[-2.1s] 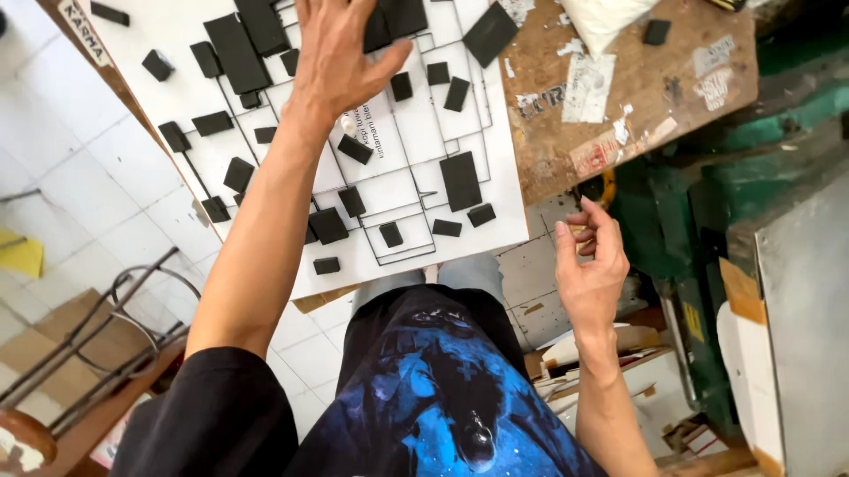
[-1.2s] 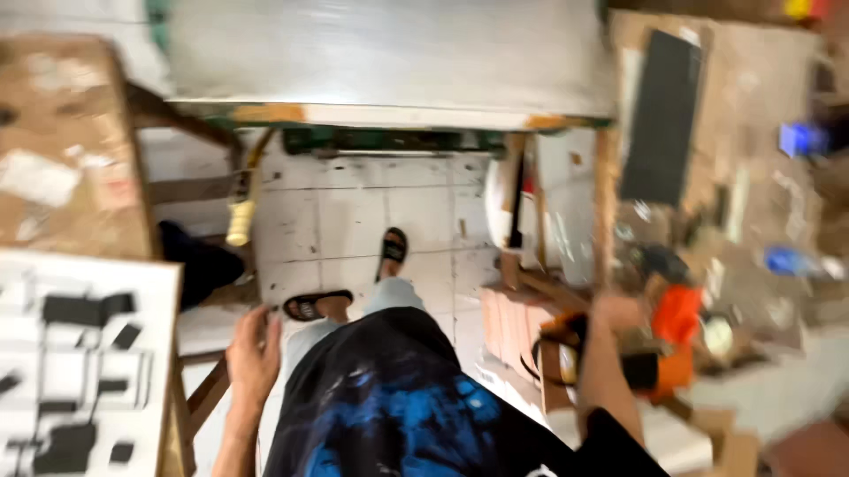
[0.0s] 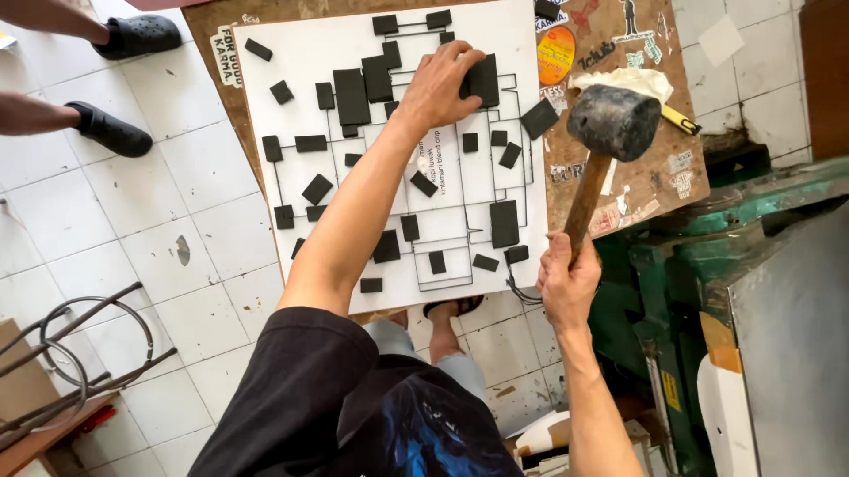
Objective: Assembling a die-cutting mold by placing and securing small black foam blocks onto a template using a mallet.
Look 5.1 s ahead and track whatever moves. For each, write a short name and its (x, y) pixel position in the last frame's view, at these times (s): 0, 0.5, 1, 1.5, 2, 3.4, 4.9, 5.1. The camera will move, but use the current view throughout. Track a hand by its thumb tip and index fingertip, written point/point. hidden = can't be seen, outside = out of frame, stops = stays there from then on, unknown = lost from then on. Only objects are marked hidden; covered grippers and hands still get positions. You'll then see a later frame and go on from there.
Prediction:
white die-cutting template board: (398, 152) (398, 152) (398, 152) (398, 152) (405, 153) (355, 194) (409, 207) (409, 207)
rubber mallet with wooden handle: (601, 156) (531, 84) (536, 89) (571, 151) (581, 192) (550, 105) (605, 252) (628, 286)
large square black foam block: (539, 119) (539, 119) (539, 119) (539, 119) (539, 119) (539, 119) (435, 292) (504, 251)
left hand: (474, 93)/(478, 55) (477, 105)/(484, 58) (473, 103)/(478, 60) (473, 114)/(476, 57) (323, 288)/(294, 281) (188, 231)/(198, 225) (441, 309)/(453, 300) (503, 282)/(518, 257)
right hand: (561, 240)/(548, 246) (524, 162)/(535, 147) (518, 169)/(534, 136) (540, 213)/(545, 227) (549, 246)/(551, 247) (536, 163)/(545, 176) (557, 299)/(554, 303) (575, 326)/(571, 327)

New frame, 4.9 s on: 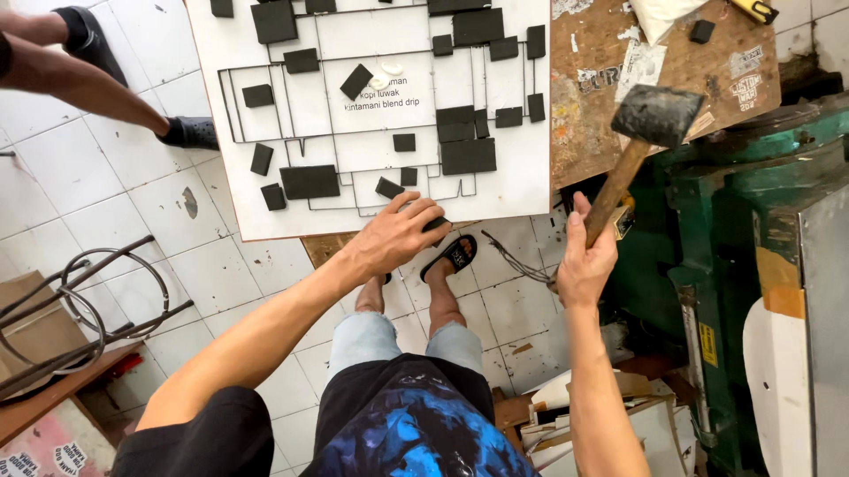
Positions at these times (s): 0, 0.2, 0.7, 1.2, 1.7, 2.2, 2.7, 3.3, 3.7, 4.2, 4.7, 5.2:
white die-cutting template board: (378, 73) (378, 73) (378, 73) (372, 98) (366, 100) (339, 103) (351, 105) (362, 50) stops
rubber mallet with wooden handle: (637, 152) (668, 198) (613, 176) (579, 154) (548, 178) (494, 215) (421, 210) (401, 201) (387, 186) (393, 197) (428, 196) (455, 208)
large square black foam block: (432, 223) (513, 172) (577, 118) stops
left hand: (438, 238)/(451, 227) (510, 204)/(527, 169) (423, 166)/(427, 139) (212, 169)/(221, 161) (182, 101)/(207, 104) (150, 80)/(195, 81) (154, 88)/(183, 89) (384, 154)/(396, 118) (323, 120)/(305, 79) (380, 145)/(380, 114) (384, 161)/(404, 127) (383, 172)/(401, 153)
right hand: (574, 215)/(571, 223) (596, 250)/(591, 253) (555, 238)/(557, 239) (535, 212)/(544, 218) (506, 233)/(517, 239) (452, 262)/(471, 264) (419, 279)/(439, 254) (414, 265)/(425, 238) (411, 262)/(422, 233) (417, 272)/(428, 247) (433, 270)/(449, 239) (444, 277)/(468, 250)

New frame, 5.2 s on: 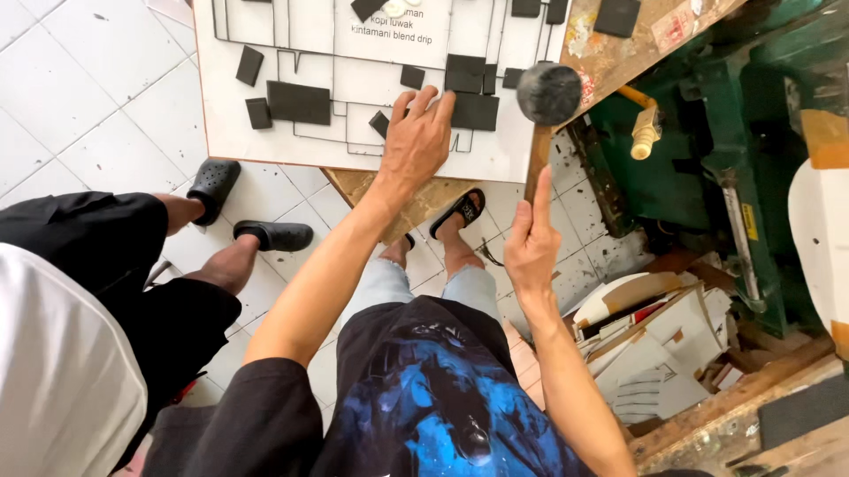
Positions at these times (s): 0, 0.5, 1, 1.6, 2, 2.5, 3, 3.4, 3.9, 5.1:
rubber mallet with wooden handle: (543, 130) (647, 35) outside outside outside stops
large square black foam block: (616, 15) (616, 15) (616, 15) (616, 15) (616, 15) (611, 17) (626, 5) (614, 15) (464, 149) (308, 117)
left hand: (434, 120)/(451, 95) (445, 192)/(433, 167) (405, 260)/(394, 247) (400, 258)/(392, 248) (397, 256)/(390, 247) (395, 251)/(392, 248) (396, 238)/(396, 249) (396, 225)/(398, 228) (420, 184)/(421, 180) (309, 123)/(298, 106)
right hand: (522, 208)/(543, 175) (631, 120)/(662, 84) outside outside outside (635, 14)/outside (563, 61)/(568, 40) (621, 37)/outside (476, 160)/(476, 132) (371, 4)/outside

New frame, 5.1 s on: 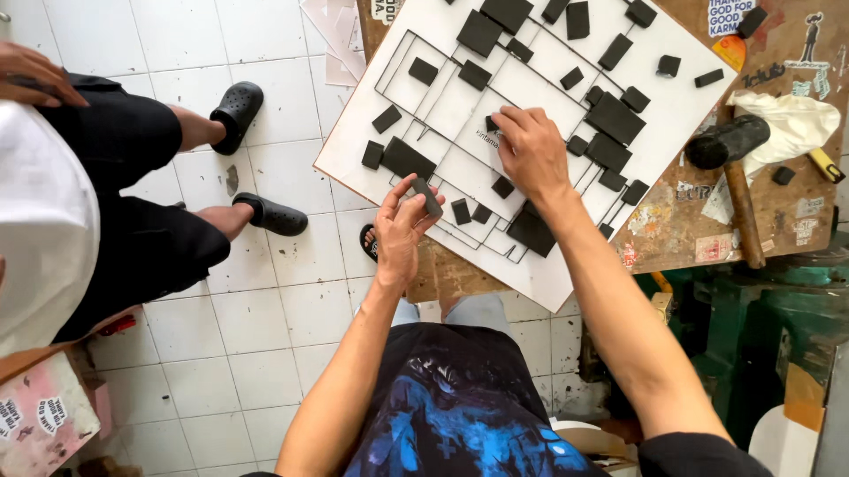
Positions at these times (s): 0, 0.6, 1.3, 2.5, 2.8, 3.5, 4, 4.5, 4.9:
large square black foam block: (424, 197) (421, 200) (506, 158) (514, 150) (500, 143) (526, 274) (525, 265) (519, 258) (519, 258)
small black foam block with glue: (494, 123) (541, 142) (524, 145) (526, 152) (511, 156) (533, 141) stops
left hand: (420, 199)/(414, 179) (418, 201)/(415, 178) (499, 151)/(500, 129) (511, 145)/(513, 125) (496, 135)/(495, 117) (510, 280)/(534, 269) (512, 273)/(536, 264) (505, 270)/(532, 244) (493, 263)/(509, 239)
right hand: (506, 135)/(497, 118) (534, 141)/(533, 132) (530, 150)/(530, 136) (537, 152)/(538, 138) (526, 156)/(525, 142) (605, 237)/(608, 232) (619, 296)/(623, 290) (692, 247)/(704, 239) (727, 219)/(753, 208)

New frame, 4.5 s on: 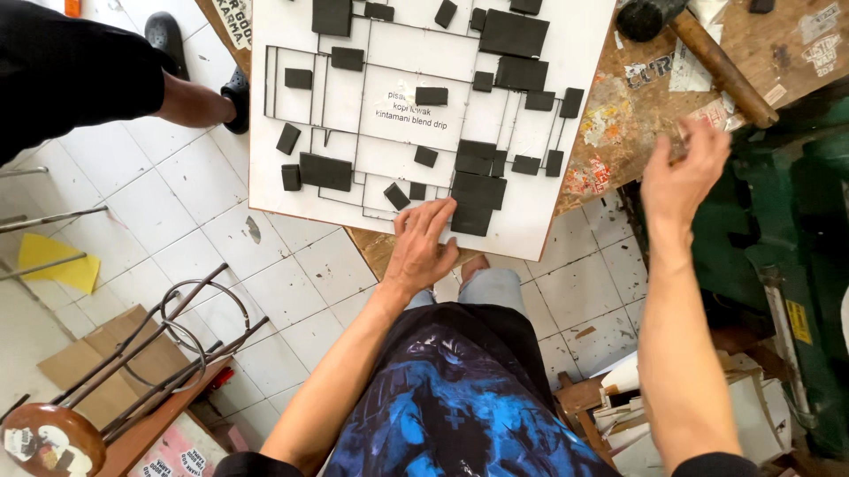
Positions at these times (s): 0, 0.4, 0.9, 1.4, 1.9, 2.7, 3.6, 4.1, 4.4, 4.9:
rubber mallet with wooden handle: (687, 33) (679, 26) (530, 267) (518, 283) (497, 281) (666, 126) (666, 75) stops
left hand: (452, 239)/(461, 206) (434, 238)/(435, 209) (426, 253)/(431, 236) (418, 255)/(426, 242) (411, 251)/(415, 236) (380, 239)/(376, 223) (384, 207)/(382, 205) (428, 200)/(419, 192) (406, 186)/(398, 176) (380, 196)/(372, 189)
right hand: (655, 136)/(664, 122) (701, 83)/(725, 57) (515, 292)/(517, 284) (485, 299)/(486, 293) (478, 291)/(481, 293) (640, 170)/(656, 163) (476, 129)/(473, 123) (439, 92)/(433, 80) (437, 99)/(429, 87) (428, 103)/(426, 87)

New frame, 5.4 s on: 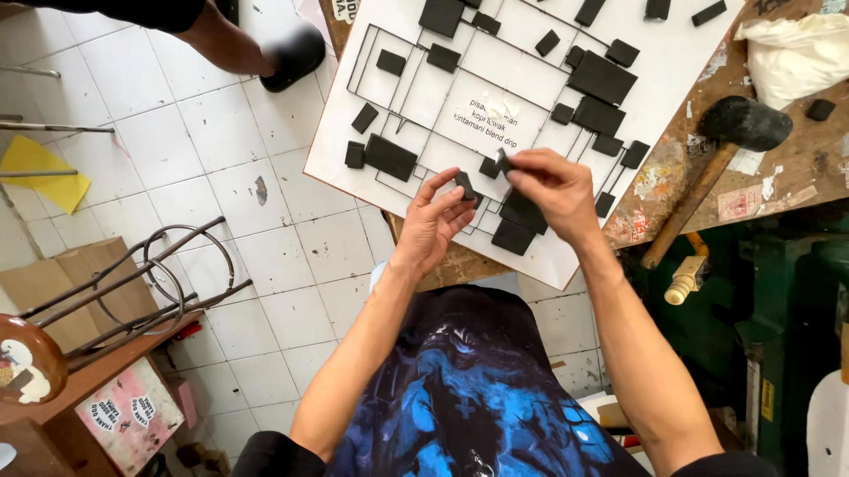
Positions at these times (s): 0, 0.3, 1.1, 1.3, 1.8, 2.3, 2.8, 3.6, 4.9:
rubber mallet with wooden handle: (726, 154) (726, 154) (726, 154) (726, 154) (726, 154) (726, 161) (623, 274) (586, 299) (711, 161)
small black foam block with glue: (504, 160) (492, 168) (489, 146) (504, 127) stops
small black foam block: (464, 187) (479, 188) (403, 175) (406, 203) (476, 236) (479, 233) (471, 234) stops
left hand: (461, 191)/(454, 173) (470, 190)/(475, 173) (398, 185)/(394, 167) (408, 210)/(405, 188) (465, 241)/(475, 234) (470, 239)/(479, 233) (449, 248)/(464, 222) (427, 168)/(431, 157) (396, 176)/(398, 173)
right hand: (511, 171)/(510, 149) (499, 187)/(495, 176) (489, 172)/(481, 160) (526, 149)/(521, 143) (663, 249)/(669, 237) (678, 226)/(695, 223) (565, 310)/(574, 305) (543, 323)/(581, 313) (467, 201)/(478, 201)

